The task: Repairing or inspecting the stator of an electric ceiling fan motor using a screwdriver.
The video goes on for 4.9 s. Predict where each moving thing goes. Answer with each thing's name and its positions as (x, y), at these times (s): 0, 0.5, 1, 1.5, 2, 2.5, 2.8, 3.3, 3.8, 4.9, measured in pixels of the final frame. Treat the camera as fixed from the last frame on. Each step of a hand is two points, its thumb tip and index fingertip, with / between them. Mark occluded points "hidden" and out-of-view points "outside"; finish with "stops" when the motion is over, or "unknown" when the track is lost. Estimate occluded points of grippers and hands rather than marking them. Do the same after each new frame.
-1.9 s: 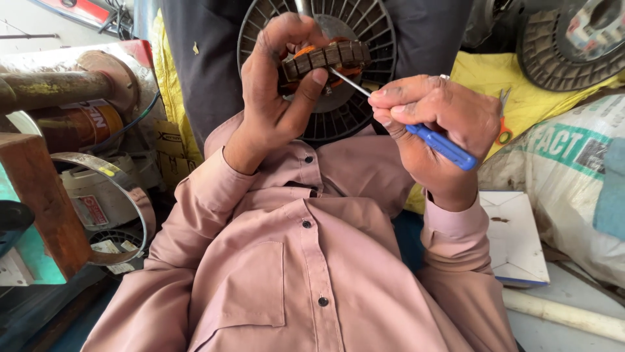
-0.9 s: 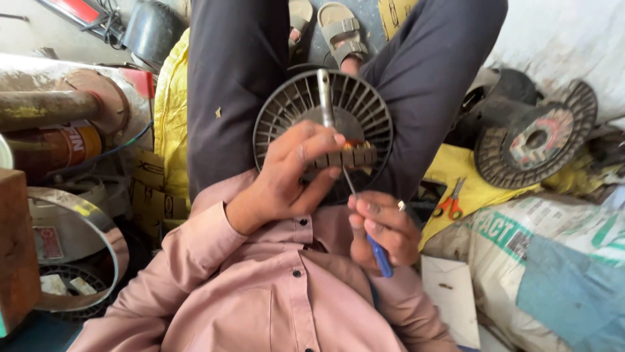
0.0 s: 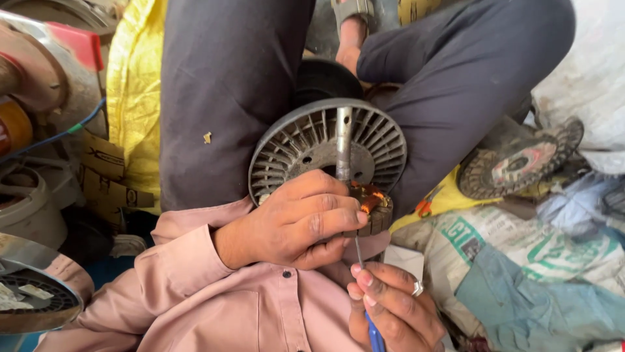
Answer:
fan stator with copper windings and shaft: (363, 205) (362, 203) (369, 226) (358, 235) (363, 233) (359, 225) (357, 225) (359, 233) (350, 222) (355, 223)
blue-handled screwdriver: (368, 311) (389, 316) (421, 321) (401, 321) (394, 311) (406, 302) (404, 301) (401, 334) (403, 285) (376, 266)
left hand: (350, 232)/(361, 214) (345, 231)/(360, 211) (343, 244)/(363, 228) (359, 257)/(362, 248) (357, 252)/(357, 242) (350, 243)/(355, 243) (347, 243)/(348, 242) (356, 257)/(358, 249) (338, 223)/(330, 211) (347, 227)/(345, 217)
right hand: (353, 282)/(365, 290) (370, 293)/(390, 305) (381, 283)/(400, 306) (361, 280)/(386, 302) (361, 271)/(384, 298) outside outside (372, 314)/(386, 296) (397, 281)/(413, 271) (375, 253)/(383, 257)

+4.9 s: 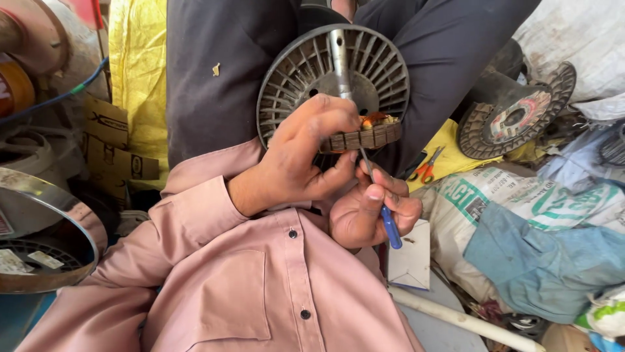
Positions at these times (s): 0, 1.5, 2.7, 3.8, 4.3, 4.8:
fan stator with copper windings and shaft: (359, 135) (354, 152) (357, 139) (349, 135) (345, 134) (341, 131)
blue-handled screwdriver: (381, 203) (352, 214) (394, 220) (374, 211) (373, 198) (369, 205)
left hand: (351, 147)/(351, 121) (350, 173)/(345, 127) (362, 147)/(374, 85) (339, 152)/(331, 112) (334, 145)/(329, 113) (331, 145)/(323, 115)
right hand: (380, 188)/(387, 196) (357, 203)/(358, 203) (401, 213)/(392, 215) (366, 206)/(372, 194) (362, 189)/(368, 185) (354, 200)/(360, 182)

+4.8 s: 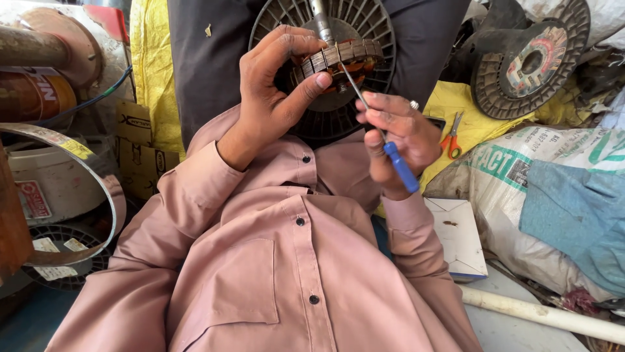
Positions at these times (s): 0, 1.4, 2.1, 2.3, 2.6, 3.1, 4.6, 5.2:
fan stator with copper windings and shaft: (339, 61) (342, 62) (338, 55) (333, 53) (330, 57) (337, 51) (321, 29) (326, 21)
blue-handled screwdriver: (381, 135) (403, 127) (425, 110) (405, 115) (420, 99) (397, 144) (419, 216) outside
left hand: (332, 76)/(319, 48) (333, 79)/(318, 49) (333, 73)/(316, 45) (336, 68)/(316, 44) (330, 71)/(315, 45) (332, 73)/(320, 44) (309, 50)/(309, 35) (312, 35)/(317, 27)
right hand: (364, 130)/(368, 115) (365, 114)/(379, 95) (411, 93)/(406, 94) (363, 92)/(381, 89) (364, 90)/(377, 98) (396, 147)/(395, 135) (451, 232)/(446, 211) outside

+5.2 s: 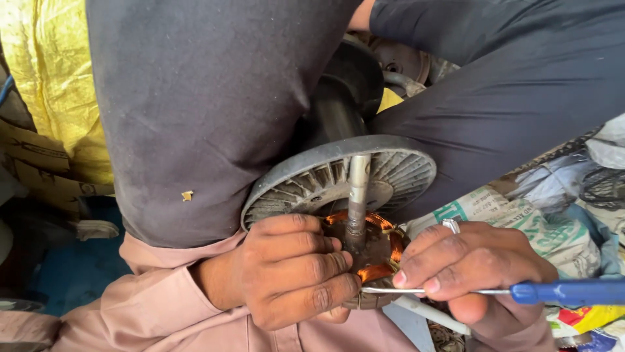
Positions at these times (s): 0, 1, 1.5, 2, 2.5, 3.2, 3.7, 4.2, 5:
fan stator with copper windings and shaft: (365, 256) (354, 264) (353, 271) (344, 255) (356, 280) (340, 266) (362, 320) (363, 306) (371, 317)
blue-handled screwdriver: (508, 291) (488, 254) (456, 240) (432, 295) (483, 219) (440, 346) outside outside (437, 351)
left hand: (347, 288)/(354, 271) (347, 297)/(349, 277) (348, 305)/(349, 280) (341, 314)/(346, 282) (342, 319)/(343, 284) (350, 311)/(345, 288) (347, 323)/(352, 325) (350, 306)/(354, 310) (358, 313)/(373, 322)
right hand: (488, 308)/(445, 285) (404, 293)/(396, 276) (394, 292)/(391, 283) (353, 315)/(361, 301) (412, 281)/(396, 272) (355, 344)/(371, 329) outside/(458, 318) outside/(376, 326) (409, 341)/(400, 319)

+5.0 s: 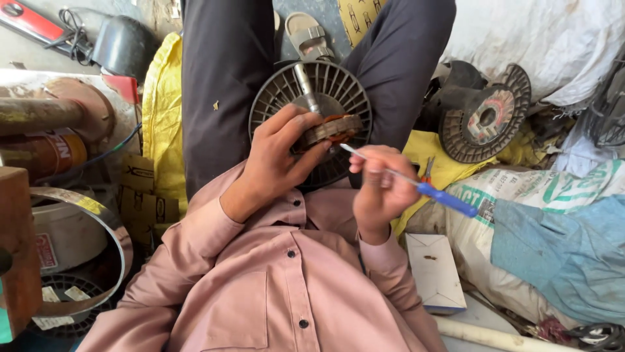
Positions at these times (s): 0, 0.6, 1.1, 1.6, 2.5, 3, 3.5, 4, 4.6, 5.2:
blue-handled screwdriver: (415, 184) (365, 206) (365, 206) (347, 209) (341, 204) (339, 199) (366, 198) (366, 199) (346, 204) (351, 205)
right hand: (372, 160)/(367, 158) (342, 172)/(349, 167) (340, 169)/(349, 164) (331, 159)/(338, 163) (328, 152)/(335, 154) (325, 148)/(327, 149) (345, 160)/(353, 160) (340, 150)/(346, 168) (326, 156)/(334, 167) (328, 147)/(341, 170)

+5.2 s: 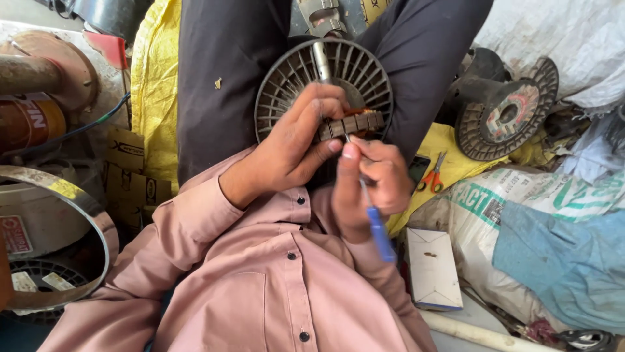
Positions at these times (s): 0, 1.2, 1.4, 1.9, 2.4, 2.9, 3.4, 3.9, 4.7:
fan stator with copper windings and shaft: (348, 124) (338, 133) (338, 136) (340, 129) (337, 125) (320, 99) (324, 112) (327, 108) (352, 82)
blue-handled screwdriver: (370, 205) (381, 220) (379, 223) (407, 231) (356, 216) (412, 215) (399, 121) (392, 124) (391, 182)
left hand: (343, 145)/(339, 116) (337, 157)/(331, 127) (337, 159)/(332, 127) (335, 149)/(330, 121) (331, 145)/(328, 118) (317, 139)/(301, 76) (302, 127)/(307, 78) (328, 122)/(318, 60) (344, 87)/(327, 52)
right hand: (350, 141)/(361, 167) (347, 159)/(353, 168) (346, 167)/(354, 176) (370, 183)/(386, 194) (339, 159)/(352, 175) (410, 196)/(411, 174) (415, 128)/(375, 100) (385, 106)/(375, 101) (378, 155)/(388, 154)

